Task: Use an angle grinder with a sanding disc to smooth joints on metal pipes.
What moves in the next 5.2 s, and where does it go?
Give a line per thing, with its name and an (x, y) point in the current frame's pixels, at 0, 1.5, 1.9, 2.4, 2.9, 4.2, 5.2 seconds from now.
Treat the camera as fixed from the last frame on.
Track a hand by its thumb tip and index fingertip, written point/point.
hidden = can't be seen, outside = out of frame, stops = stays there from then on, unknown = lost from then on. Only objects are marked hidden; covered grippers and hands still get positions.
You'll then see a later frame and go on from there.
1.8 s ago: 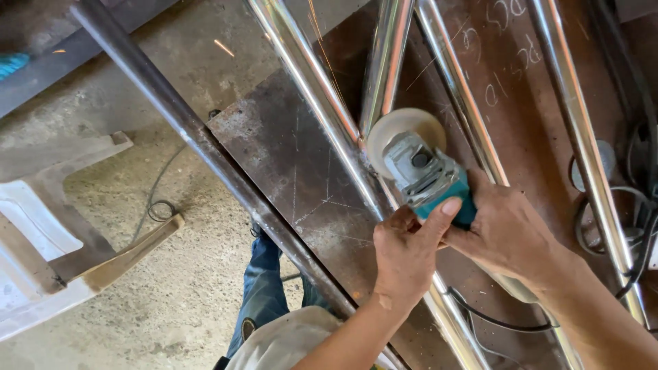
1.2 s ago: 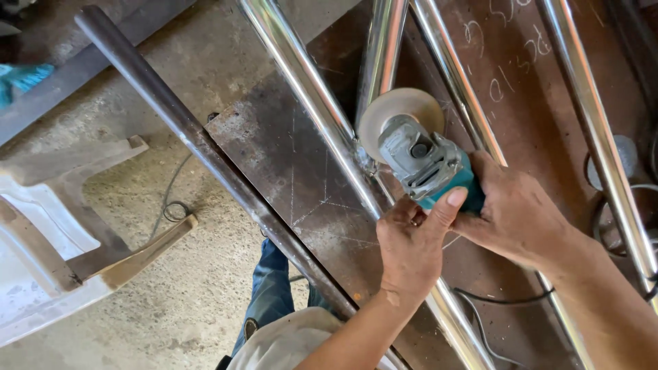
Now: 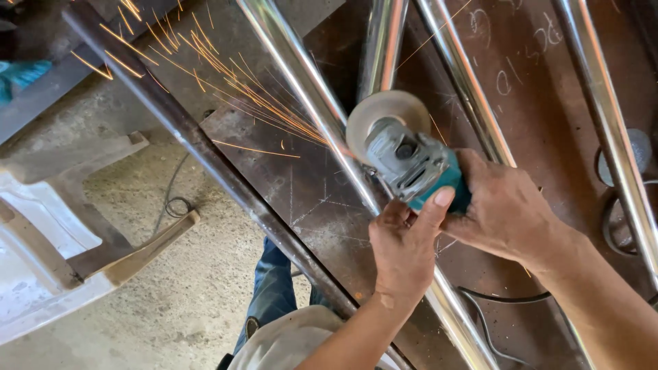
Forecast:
teal angle grinder with sanding disc: (434, 183) (452, 262) (450, 261) (451, 267) (448, 266) (455, 275) (449, 261)
left hand: (444, 202)/(439, 194) (443, 250)/(452, 286) (438, 253)/(447, 283) (437, 255)/(447, 283) (433, 260)/(443, 287) (439, 263)/(451, 287) (432, 251)/(444, 276)
right hand: (433, 216)/(455, 166) (439, 274)/(435, 277) (436, 277)/(435, 279) (436, 278)/(434, 277) (434, 282)/(433, 284) (438, 289)/(443, 288) (431, 270)/(434, 274)

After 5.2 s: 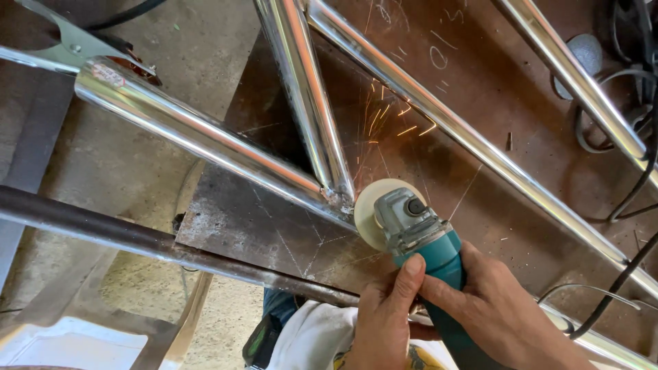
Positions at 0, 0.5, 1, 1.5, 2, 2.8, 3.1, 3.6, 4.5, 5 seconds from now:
teal angle grinder with sanding disc: (433, 258) (429, 257) (429, 262) (429, 261) (432, 263) (436, 265) (441, 267) (465, 259) (417, 188) (410, 190)
left hand: (411, 261)/(434, 270) (412, 265)/(433, 277) (410, 264)/(431, 278) (410, 269)/(429, 279) (413, 275)/(434, 277) (416, 280)/(435, 284) (423, 276)/(442, 291) (443, 272)/(461, 273) (440, 224)/(420, 187) (435, 213)/(414, 183)
right hand: (417, 278)/(423, 273) (420, 279)/(424, 287) (418, 278)/(423, 286) (421, 284)/(425, 288) (419, 292)/(422, 280) (427, 294)/(434, 287) (434, 292)/(445, 286) (453, 286)/(463, 269) (416, 218)/(426, 161) (417, 205)/(411, 160)

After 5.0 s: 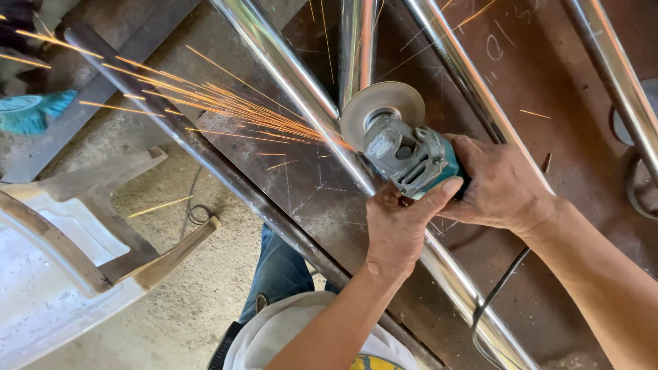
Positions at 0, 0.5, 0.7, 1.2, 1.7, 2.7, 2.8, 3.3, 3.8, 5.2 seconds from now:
teal angle grinder with sanding disc: (430, 173) (434, 172) (431, 172) (430, 163) (437, 162) (480, 230) (478, 228) (479, 231) (478, 238) (484, 241)
left hand: (449, 190)/(435, 167) (450, 187)/(433, 161) (446, 185)/(432, 164) (446, 181)/(432, 164) (452, 183)/(435, 156) (462, 232)/(480, 259) (458, 231)/(478, 261) (458, 233)/(473, 271) (452, 245)/(471, 275) (455, 251)/(474, 277)
right hand: (432, 196)/(438, 146) (432, 191)/(440, 141) (430, 195)/(438, 142) (429, 195)/(439, 146) (437, 186)/(444, 137) (471, 248)/(469, 255) (470, 247)/(470, 256) (471, 241)/(474, 258) (473, 241)/(489, 247) (474, 247)/(492, 263)

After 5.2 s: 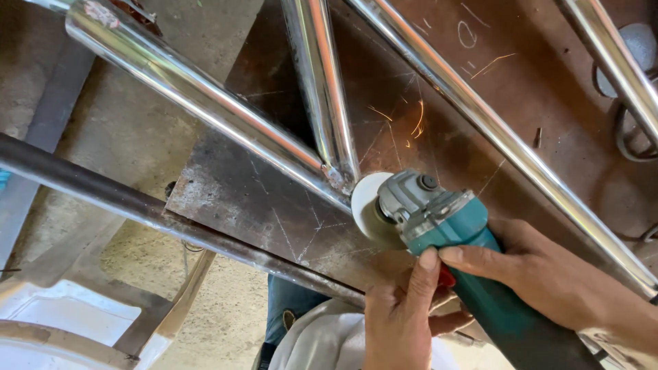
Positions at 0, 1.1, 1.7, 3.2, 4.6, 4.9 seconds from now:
teal angle grinder with sanding disc: (459, 235) (516, 259) (439, 284) (422, 276) (418, 266) (424, 278)
left hand: (430, 258)/(455, 272) (293, 259)/(292, 239) (418, 289)/(437, 305) (420, 265)/(425, 302) (412, 254)/(422, 290) (422, 263)/(423, 305)
right hand: (448, 248)/(471, 251) (467, 291)/(454, 237) (431, 312)/(432, 302) (407, 297)/(406, 303) (401, 285)/(407, 298) (404, 297)/(407, 314)

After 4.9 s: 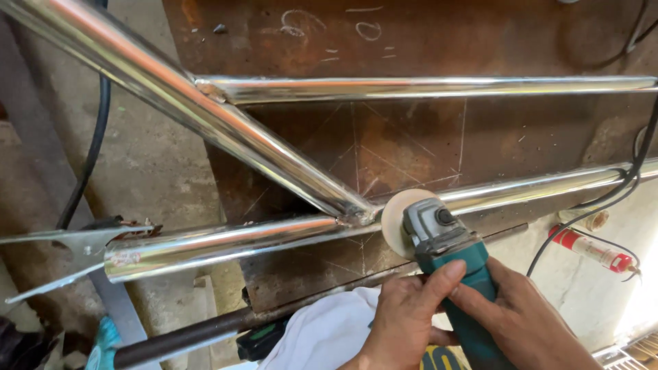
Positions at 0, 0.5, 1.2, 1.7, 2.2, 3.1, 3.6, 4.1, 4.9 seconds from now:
teal angle grinder with sanding disc: (459, 265) (454, 263) (460, 266) (459, 274) (448, 268) (449, 276) stops
left hand: (452, 267)/(467, 289) (448, 270)/(461, 291) (453, 268)/(465, 293) (457, 280)/(468, 298) (445, 272)/(459, 288) (446, 282)/(454, 301) (447, 284)/(456, 304) (445, 287)/(454, 307) (437, 282)/(458, 308)
right hand: (449, 287)/(457, 291) (448, 290)/(449, 287) (454, 288)/(454, 285) (455, 300)/(455, 289) (445, 292)/(444, 284) (443, 301)/(445, 294) (446, 301)/(445, 298) (444, 303)/(444, 298) (446, 303)/(461, 297)

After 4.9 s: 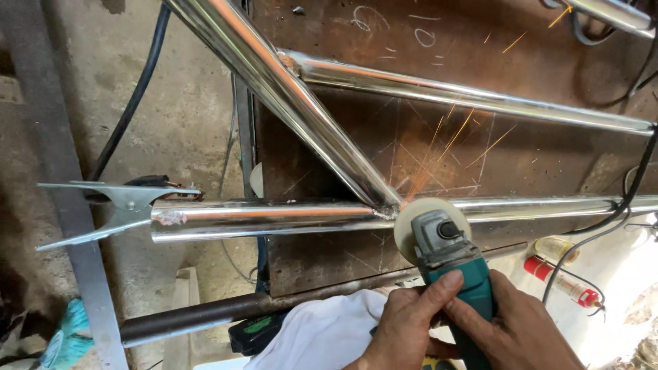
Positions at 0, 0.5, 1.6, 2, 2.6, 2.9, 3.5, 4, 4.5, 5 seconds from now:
teal angle grinder with sanding disc: (460, 279) (462, 274) (460, 202) (453, 206) (451, 202) (453, 202) (448, 190) (449, 188) (451, 185) (459, 186)
left hand: (451, 277)/(468, 305) (455, 278)/(473, 299) (467, 225)/(460, 203) (471, 227)/(467, 220) (458, 227)/(447, 197) (469, 220)/(460, 209) (451, 219)/(452, 202) (450, 220)/(456, 208) (448, 216)/(453, 194) (459, 223)/(464, 197)
right hand: (454, 303)/(466, 299) (461, 301)/(467, 291) (451, 219)/(463, 182) (444, 214)/(461, 186) (443, 218)/(454, 185) (445, 221)/(452, 185) (446, 209)/(452, 179) (448, 205)/(459, 175) (451, 201)/(466, 170) (456, 204)/(461, 167)

